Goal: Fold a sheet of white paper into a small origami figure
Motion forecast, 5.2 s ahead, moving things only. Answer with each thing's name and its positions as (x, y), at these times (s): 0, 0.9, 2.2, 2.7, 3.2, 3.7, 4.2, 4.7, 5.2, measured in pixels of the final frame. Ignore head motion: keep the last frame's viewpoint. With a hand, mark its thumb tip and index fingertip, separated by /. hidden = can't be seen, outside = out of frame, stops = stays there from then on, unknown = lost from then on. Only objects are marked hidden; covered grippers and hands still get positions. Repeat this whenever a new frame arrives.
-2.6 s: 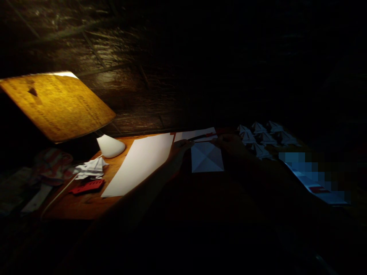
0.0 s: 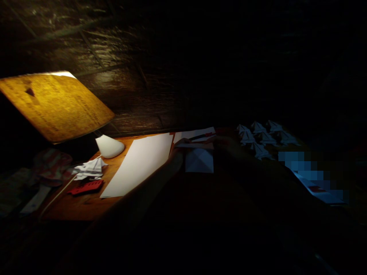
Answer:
white origami paper: (199, 157) (205, 146) (207, 150) (198, 151) (198, 146) (203, 145) (201, 149) stops
left hand: (192, 148)/(192, 145) (194, 143)/(192, 141) (194, 144)/(190, 140) (196, 146)/(198, 141) (198, 151)/(196, 141) (197, 147)/(192, 144) (200, 156)/(198, 155) (199, 157)/(194, 159) (199, 158)/(197, 158)
right hand: (211, 145)/(208, 144) (212, 140)/(215, 144) (213, 140)/(213, 142) (209, 142)/(202, 147) (207, 149)/(208, 138) (212, 148)/(214, 147) (212, 150)/(215, 152) (211, 152)/(214, 154) (212, 154)/(216, 158)

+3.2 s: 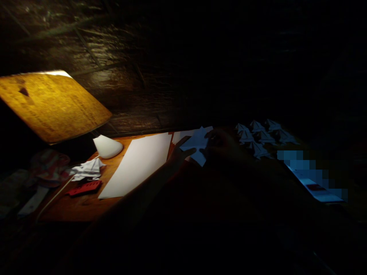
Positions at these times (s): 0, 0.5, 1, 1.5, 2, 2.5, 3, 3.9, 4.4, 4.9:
white origami paper: (197, 145) (202, 145) (200, 148) stops
left hand: (197, 150)/(195, 141) (196, 147)/(191, 144) (199, 155)/(197, 154) (198, 157)/(192, 159) (198, 158)/(196, 157) (198, 158)/(196, 158) (198, 158)/(198, 158) stops
right hand: (206, 149)/(206, 138) (211, 147)/(213, 146) (211, 150)/(214, 151) (210, 151)/(213, 154) (211, 154)/(215, 157) (212, 153)/(213, 157) (211, 154)/(211, 157) (212, 155)/(207, 153) stops

